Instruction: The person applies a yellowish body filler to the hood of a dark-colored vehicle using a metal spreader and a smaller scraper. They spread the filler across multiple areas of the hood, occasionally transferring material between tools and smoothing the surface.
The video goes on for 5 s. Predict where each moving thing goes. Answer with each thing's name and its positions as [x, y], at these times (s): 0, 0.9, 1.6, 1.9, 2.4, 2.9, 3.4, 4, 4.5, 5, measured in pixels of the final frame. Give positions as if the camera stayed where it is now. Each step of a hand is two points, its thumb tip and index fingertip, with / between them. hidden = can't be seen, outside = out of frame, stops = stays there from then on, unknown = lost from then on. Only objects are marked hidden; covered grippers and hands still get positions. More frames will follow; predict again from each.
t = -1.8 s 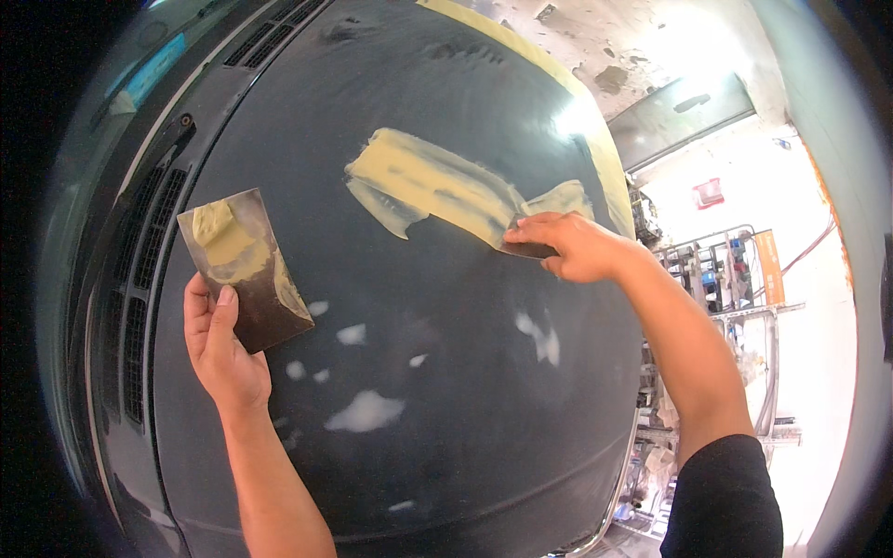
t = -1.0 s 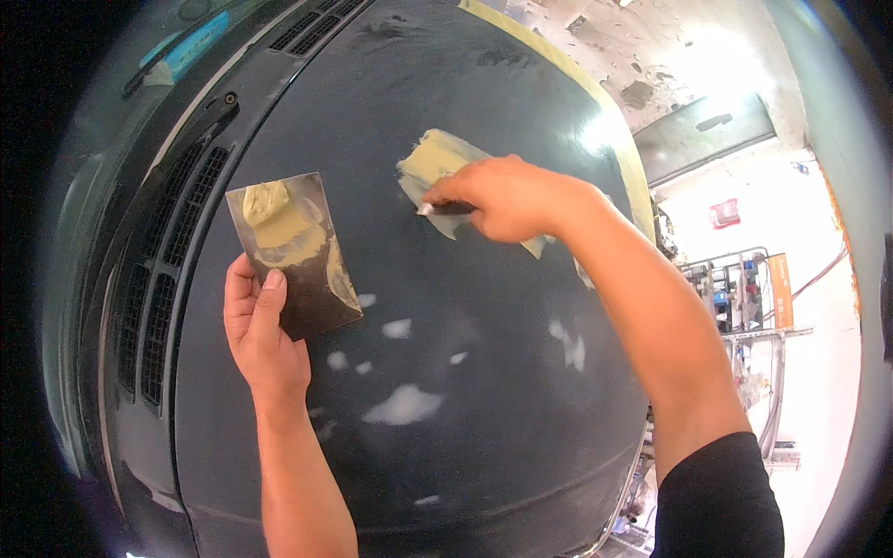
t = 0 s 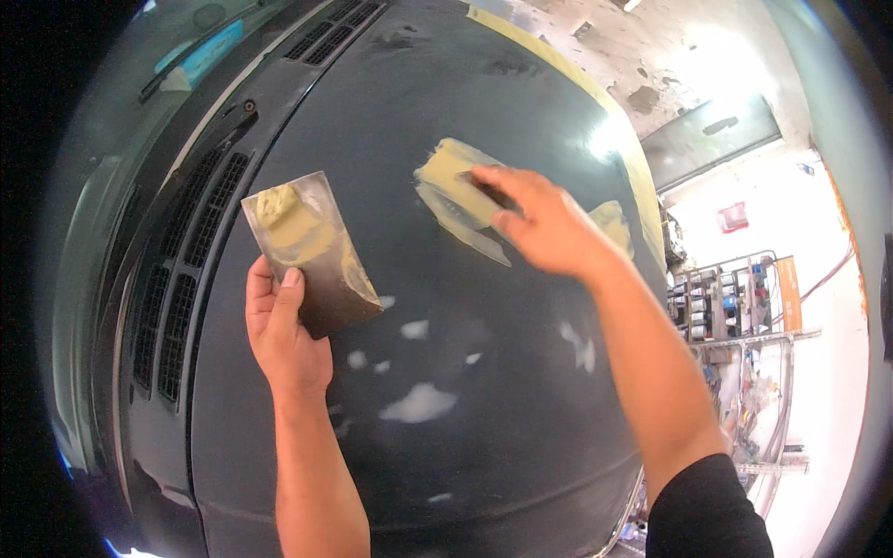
small metal scraper: [493, 190] [457, 239] [482, 217] [502, 279] [469, 206] [504, 239] [474, 151] [544, 282] [546, 260] [481, 242]
right hand: [505, 214]/[481, 168] [481, 255]/[453, 227] [504, 230]/[478, 206] [524, 301]/[503, 262] [488, 221]/[471, 192] [523, 259]/[502, 220] [495, 166]/[472, 139] [565, 292]/[542, 255] [561, 279]/[544, 244] [516, 249]/[472, 226]

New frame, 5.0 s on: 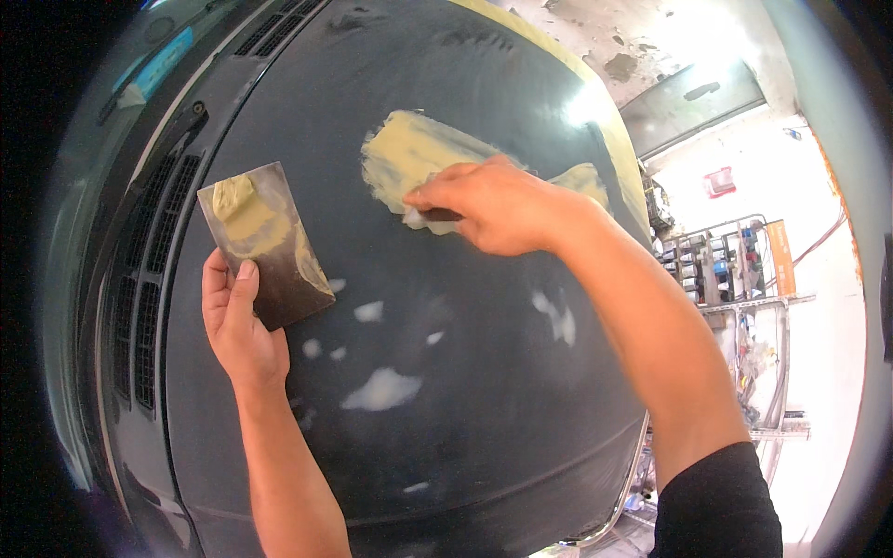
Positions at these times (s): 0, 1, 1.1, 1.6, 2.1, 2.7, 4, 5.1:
metal spreader plate with a lump of yellow filler: [266, 246] [263, 240] [310, 277] [493, 442] [482, 422] [501, 414] [392, 382] [390, 383]
small metal scraper: [437, 213] [604, 379] [607, 407] [567, 451] [566, 424] [561, 411] [550, 260] [560, 349]
left hand: [245, 267]/[241, 237] [239, 260]/[240, 236] [284, 298]/[281, 267] [483, 467]/[463, 433] [476, 450]/[459, 418] [497, 449]/[486, 409] [390, 413]/[366, 373] [386, 410]/[364, 374]
right hand: [476, 217]/[425, 197] [630, 386]/[628, 323] [629, 422]/[627, 355] [558, 467]/[562, 441] [561, 457]/[548, 440] [552, 448]/[541, 433] [568, 279]/[542, 245] [576, 366]/[556, 334]

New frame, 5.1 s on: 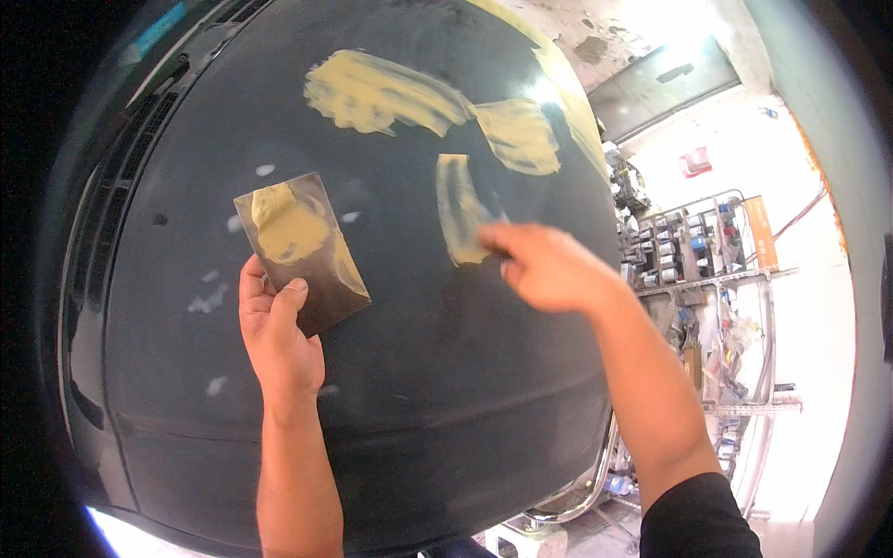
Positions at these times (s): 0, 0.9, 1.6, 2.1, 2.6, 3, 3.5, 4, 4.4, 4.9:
small metal scraper: [495, 247] [473, 273] [485, 201] [524, 238] [508, 184] [530, 275] [525, 174] [551, 247] [527, 197] [536, 174]
right hand: [514, 264]/[491, 232] [501, 297]/[471, 259] [501, 218]/[476, 188] [538, 257]/[517, 220] [522, 202]/[499, 169] [548, 292]/[530, 258] [532, 190]/[518, 158] [555, 266]/[546, 226] [531, 217]/[525, 190] [539, 195]/[548, 175]

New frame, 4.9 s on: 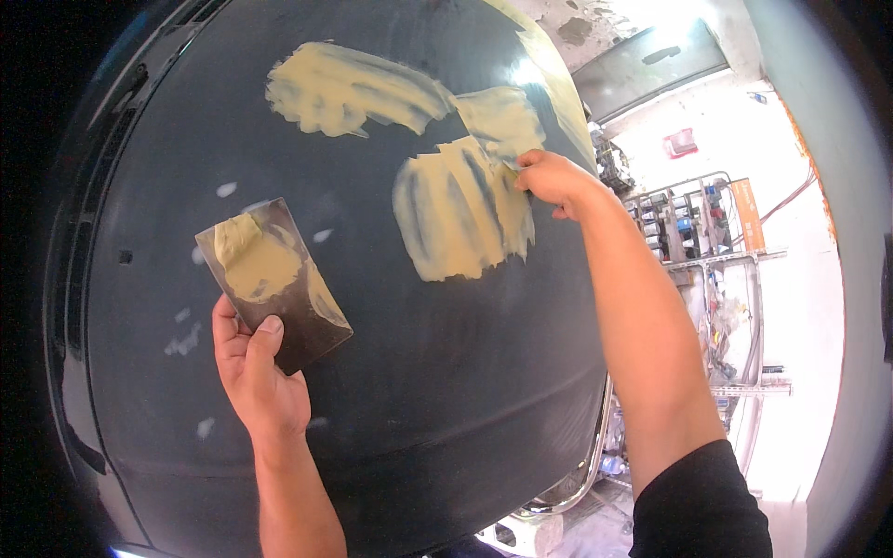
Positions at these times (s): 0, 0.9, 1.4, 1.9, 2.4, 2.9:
small metal scraper: [519, 169] [488, 235] [451, 307] [433, 264] [467, 140] [415, 272]
right hand: [523, 192]/[532, 169] [499, 252]/[492, 225] [456, 345]/[456, 271] [444, 296]/[437, 236] [475, 151]/[474, 125] [440, 300]/[427, 248]

